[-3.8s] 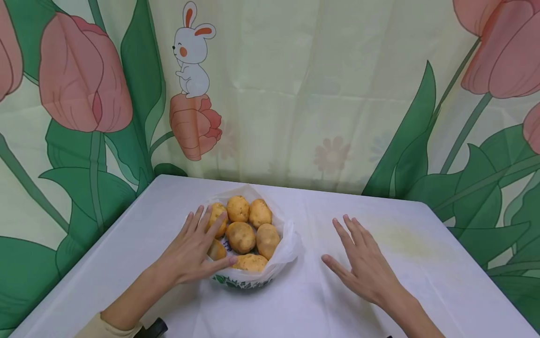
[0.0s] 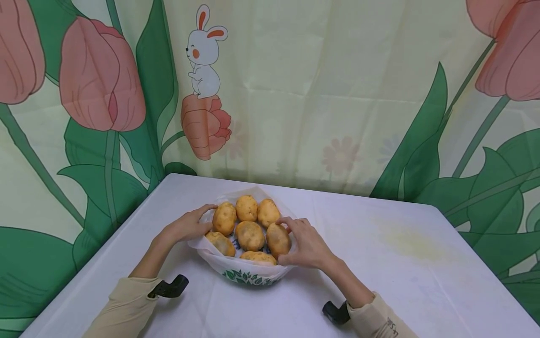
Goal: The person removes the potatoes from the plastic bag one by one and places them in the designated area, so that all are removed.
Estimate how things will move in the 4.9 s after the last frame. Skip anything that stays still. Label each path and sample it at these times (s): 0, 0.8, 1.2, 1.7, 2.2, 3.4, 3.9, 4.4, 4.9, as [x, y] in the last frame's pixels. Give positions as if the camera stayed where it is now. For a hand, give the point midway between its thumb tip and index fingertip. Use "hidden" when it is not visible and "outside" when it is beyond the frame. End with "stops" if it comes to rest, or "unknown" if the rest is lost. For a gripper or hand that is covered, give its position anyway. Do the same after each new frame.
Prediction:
yellow-brown potato: [278, 239] [291, 227] [307, 225] [320, 227] [322, 227] [319, 228] [321, 227] [331, 231] [331, 231]
right hand: [281, 242] [295, 228] [312, 224] [325, 226] [328, 225] [326, 226] [322, 225] [316, 217] [296, 218]

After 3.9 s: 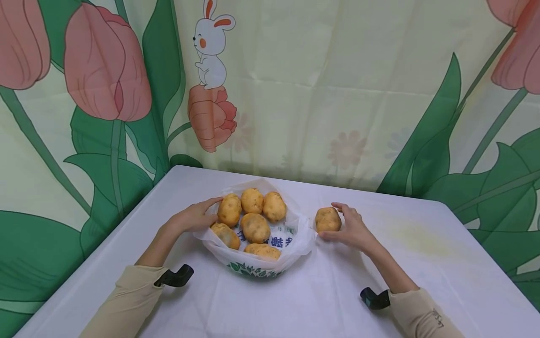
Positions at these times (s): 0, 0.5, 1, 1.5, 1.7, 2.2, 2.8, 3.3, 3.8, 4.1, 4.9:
yellow-brown potato: [328, 221] [340, 225] stops
yellow-brown potato: [255, 227] [255, 227] [255, 227] [255, 227] [255, 227] [255, 227] [254, 228] [254, 229] [255, 227] [256, 226] [270, 225]
right hand: [329, 220] [322, 211] [302, 211] [282, 216] [276, 219] [264, 222] [256, 226] [255, 228] [256, 226] [258, 225] [273, 227]

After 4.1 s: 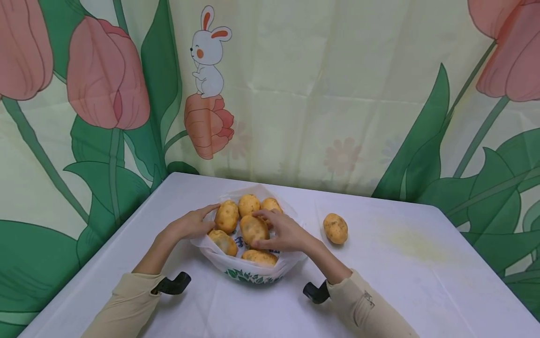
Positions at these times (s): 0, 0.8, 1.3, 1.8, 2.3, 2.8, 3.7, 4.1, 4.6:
yellow-brown potato: [254, 231] [268, 230] [278, 231] [289, 230] [305, 229] [316, 225] [339, 223] [351, 222] [359, 224]
right hand: [255, 230] [270, 231] [281, 232] [293, 230] [308, 229] [320, 226] [344, 222] [355, 221] [364, 223]

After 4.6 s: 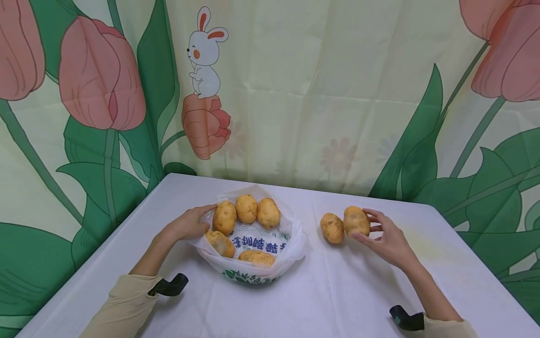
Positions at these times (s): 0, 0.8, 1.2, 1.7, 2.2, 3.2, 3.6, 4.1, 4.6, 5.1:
right hand: [361, 222] [363, 230] [362, 232] [362, 230] [354, 223] [316, 226] [301, 227] [287, 233] [269, 242] [262, 254]

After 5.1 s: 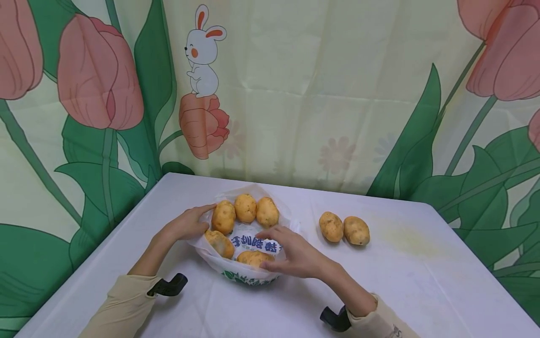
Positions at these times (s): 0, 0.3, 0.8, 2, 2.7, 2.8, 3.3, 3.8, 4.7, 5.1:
large oblong yellow potato: [256, 260] [256, 262] [255, 263] [260, 249] [272, 238] [274, 237] [287, 231] [303, 227] [337, 220] [350, 218]
right hand: [262, 253] [259, 262] [257, 264] [259, 251] [273, 237] [275, 237] [289, 231] [306, 228] [343, 219] [355, 217]

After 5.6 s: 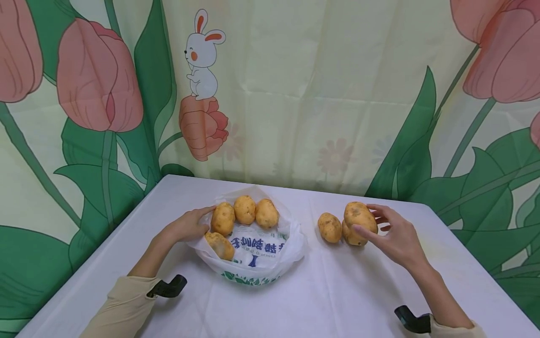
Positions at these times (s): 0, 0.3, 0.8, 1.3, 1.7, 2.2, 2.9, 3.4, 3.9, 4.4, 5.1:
large oblong yellow potato: [360, 220] [368, 222] [379, 225] [382, 228] [383, 232] stops
right hand: [366, 218] [372, 219] [384, 222] [386, 225] [388, 229] [388, 232] [386, 229] [370, 223] [352, 217] [332, 217] [310, 216]

